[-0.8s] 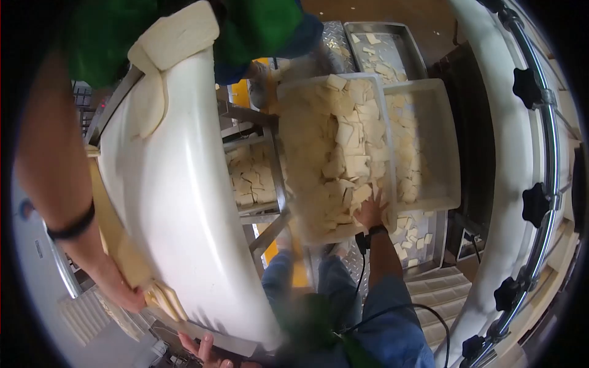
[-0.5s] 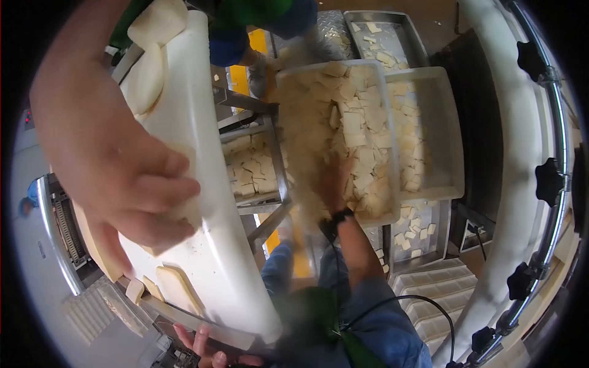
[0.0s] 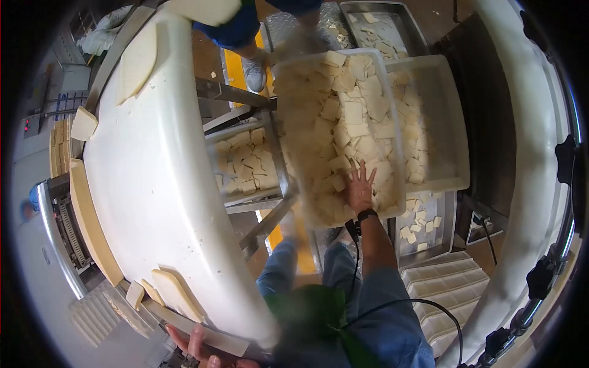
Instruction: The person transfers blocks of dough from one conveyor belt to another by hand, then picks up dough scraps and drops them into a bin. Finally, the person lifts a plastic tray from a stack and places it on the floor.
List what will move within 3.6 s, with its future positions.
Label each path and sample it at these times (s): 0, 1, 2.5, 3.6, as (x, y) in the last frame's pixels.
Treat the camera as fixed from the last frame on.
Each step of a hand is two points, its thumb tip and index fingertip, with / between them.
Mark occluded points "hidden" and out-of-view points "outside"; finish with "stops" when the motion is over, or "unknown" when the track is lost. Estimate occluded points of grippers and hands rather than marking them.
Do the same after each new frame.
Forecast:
left hand: (251, 366)/(201, 352) (234, 360)/(215, 353) outside outside
right hand: (340, 189)/(342, 171) (284, 107)/(277, 91) unknown

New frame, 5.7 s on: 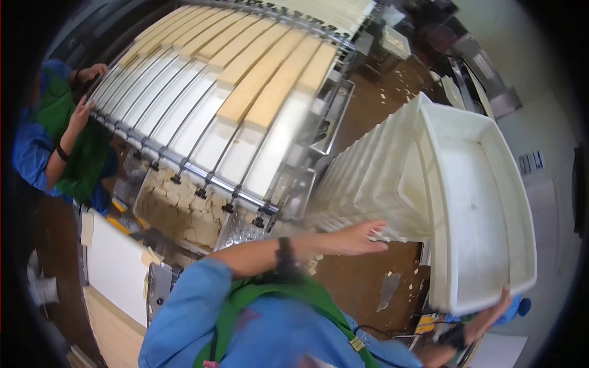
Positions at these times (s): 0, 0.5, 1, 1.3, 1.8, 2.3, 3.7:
empty white plastic tray: (477, 204) (380, 241) (287, 262) (248, 267) (194, 217) (162, 200) (179, 209)

